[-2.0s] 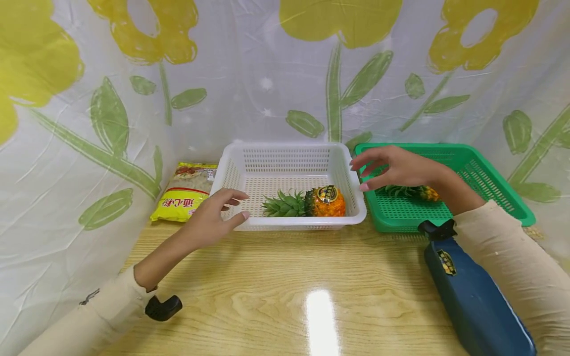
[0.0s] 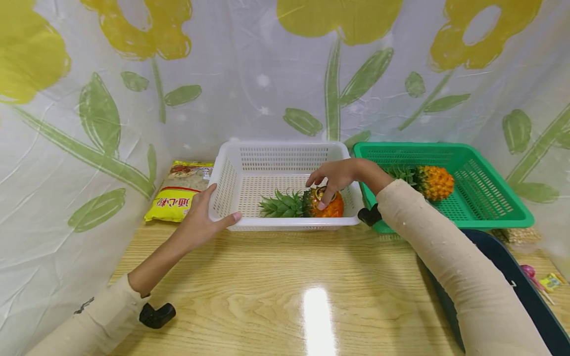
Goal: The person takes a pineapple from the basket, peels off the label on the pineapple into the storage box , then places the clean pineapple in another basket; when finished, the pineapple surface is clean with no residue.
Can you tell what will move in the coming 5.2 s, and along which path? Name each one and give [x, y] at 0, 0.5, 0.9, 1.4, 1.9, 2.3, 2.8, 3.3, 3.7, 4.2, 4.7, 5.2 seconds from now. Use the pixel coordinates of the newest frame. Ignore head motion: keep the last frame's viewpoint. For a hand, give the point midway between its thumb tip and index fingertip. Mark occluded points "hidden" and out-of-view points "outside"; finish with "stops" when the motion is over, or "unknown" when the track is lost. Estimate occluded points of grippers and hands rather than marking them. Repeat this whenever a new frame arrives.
pineapple with green crown: [310, 204] [310, 204] [310, 203] [310, 204] [310, 203] [312, 195] [317, 190] [321, 202] [320, 227] [318, 259] [316, 274] [316, 281]
round black and gold label: [323, 195] [323, 195] [323, 195] [323, 195] [323, 195] [326, 182] [335, 175] [345, 187] [347, 210] [345, 243] [342, 264] [339, 272]
right hand: [304, 196] [305, 198] [307, 199] [307, 200] [308, 198] [310, 188] [315, 182] [321, 192] [322, 217] [320, 247] [318, 266] [319, 273]

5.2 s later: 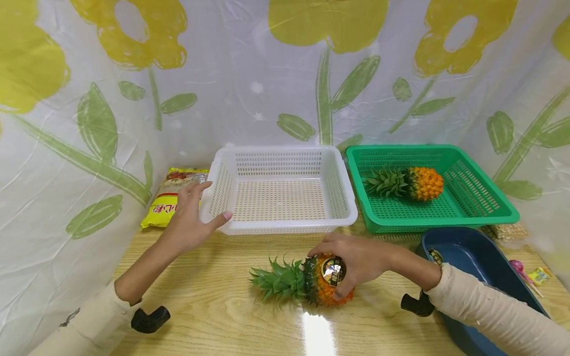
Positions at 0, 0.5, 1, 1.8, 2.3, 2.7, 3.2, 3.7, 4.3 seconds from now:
left hand: [217, 197] [239, 218] [276, 259] [286, 277] [282, 276] unknown
right hand: [314, 272] [313, 273] [314, 273] [312, 273] [314, 267] [320, 261] [324, 259] [324, 260] [328, 267]

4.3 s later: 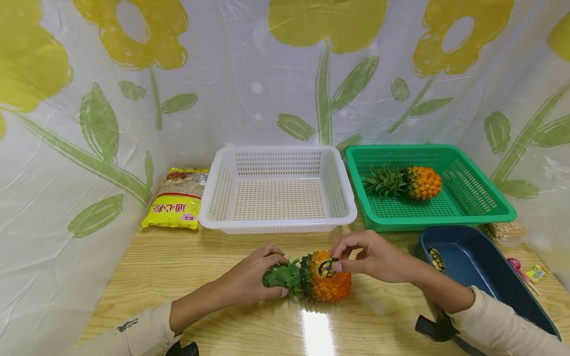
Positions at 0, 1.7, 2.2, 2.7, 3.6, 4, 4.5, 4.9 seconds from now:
round black and gold label: [328, 267] [458, 270] [459, 285] [458, 288] stops
right hand: [328, 265] [443, 256] [446, 274] [445, 279] [445, 260] [427, 245] [385, 247] [352, 252]

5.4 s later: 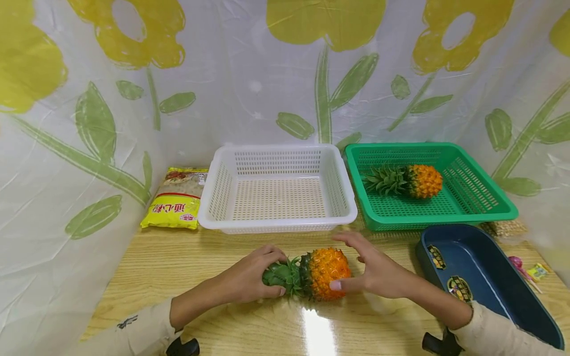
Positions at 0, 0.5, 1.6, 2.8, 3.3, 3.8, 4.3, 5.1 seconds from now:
pineapple with green crown: [311, 275] [310, 275] [310, 274] [330, 261] [347, 245] [368, 218] [392, 199] [412, 187]
left hand: [281, 275] [280, 275] [281, 273] [272, 241] [260, 221] [257, 223] [255, 228] [256, 229]
right hand: [324, 255] [305, 267] [303, 270] [329, 257] [347, 239] [368, 215] [390, 196] [411, 184]

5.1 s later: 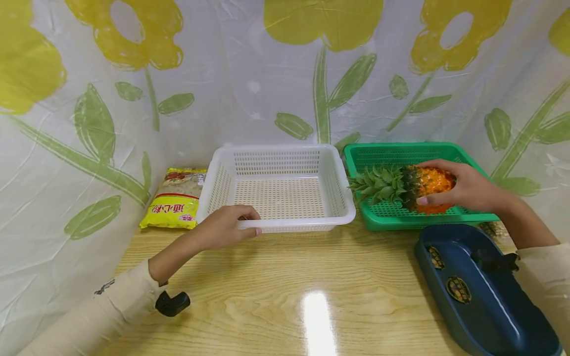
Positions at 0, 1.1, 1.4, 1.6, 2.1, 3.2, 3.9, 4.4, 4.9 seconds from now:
pineapple with green crown: [411, 187] [420, 184] [425, 185] [427, 187] [428, 195] [418, 201] stops
right hand: [409, 183] [417, 175] [422, 176] [425, 177] [424, 183] [412, 192] stops

